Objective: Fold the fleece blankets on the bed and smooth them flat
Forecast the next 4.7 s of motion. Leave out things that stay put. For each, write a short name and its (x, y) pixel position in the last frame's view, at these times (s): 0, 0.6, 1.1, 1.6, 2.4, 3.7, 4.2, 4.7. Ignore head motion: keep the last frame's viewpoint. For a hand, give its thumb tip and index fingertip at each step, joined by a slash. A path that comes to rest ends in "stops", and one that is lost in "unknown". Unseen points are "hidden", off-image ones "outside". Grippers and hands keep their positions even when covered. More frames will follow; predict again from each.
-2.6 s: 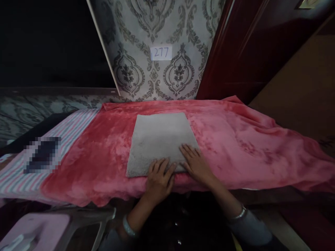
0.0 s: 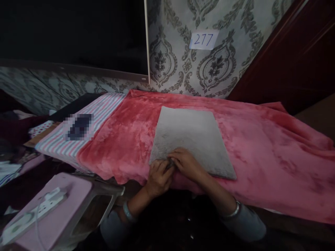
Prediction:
left hand: (169, 173)/(176, 167) (164, 172)/(169, 165) (164, 172)/(169, 165) (164, 172)/(168, 165) (184, 170)/(187, 152) (153, 156)/(158, 152) (158, 174)/(166, 164) (158, 175)/(164, 164)
right hand: (174, 155)/(168, 156) (174, 147)/(169, 144) (167, 146)/(161, 142) (162, 146)/(157, 139) (195, 159)/(192, 146) (197, 160)/(193, 147) (171, 156)/(162, 154) (162, 150)/(156, 150)

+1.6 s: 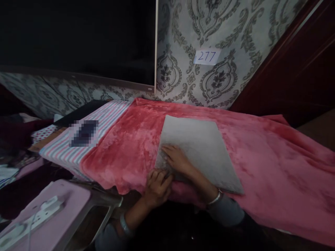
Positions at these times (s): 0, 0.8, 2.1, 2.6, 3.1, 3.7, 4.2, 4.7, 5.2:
left hand: (169, 183)/(174, 176) (190, 182)/(193, 163) (158, 165)/(164, 161) (163, 186)/(172, 174) stops
right hand: (167, 155)/(162, 147) (201, 170)/(197, 156) (203, 171)/(199, 158) (177, 166)/(167, 164) (167, 160)/(160, 159) (166, 151)/(161, 145) (163, 156)/(159, 155) (173, 159)/(166, 155) (176, 161)/(170, 155)

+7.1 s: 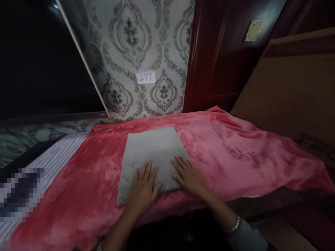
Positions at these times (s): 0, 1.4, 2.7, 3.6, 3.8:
left hand: (157, 183)/(157, 168) (171, 188)/(175, 175) (173, 190)/(176, 176) (151, 194)/(163, 182) (151, 195)/(163, 184)
right hand: (173, 175)/(171, 162) (172, 141)/(170, 137) (190, 169)/(187, 156) (193, 180)/(194, 180) (184, 183)/(187, 185)

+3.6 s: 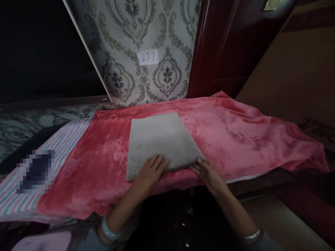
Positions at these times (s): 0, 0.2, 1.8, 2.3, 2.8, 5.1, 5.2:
folded grey fleece blanket: (159, 141) (159, 141) (185, 152) (174, 135) (171, 152) outside outside
left hand: (156, 172)/(167, 162) (156, 173)/(167, 163) (168, 123)/(163, 123) (149, 117)/(145, 118) (150, 145)/(148, 148) (322, 194)/(284, 173) outside
right hand: (196, 159)/(197, 160) (188, 161)/(190, 163) (216, 155)/(216, 149) (218, 116)/(213, 112) (200, 130)/(202, 133) unknown

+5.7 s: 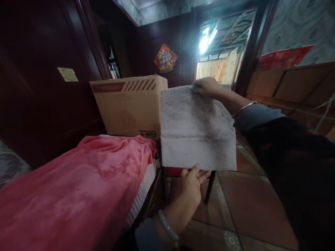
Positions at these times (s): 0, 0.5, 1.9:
folded grey fleece blanket: (197, 130) (195, 136) (197, 141)
left hand: (202, 164)/(194, 167) (202, 163)/(196, 167) (190, 143)/(186, 126)
right hand: (193, 91)/(192, 88) (192, 105)/(188, 103) (204, 138)/(203, 125)

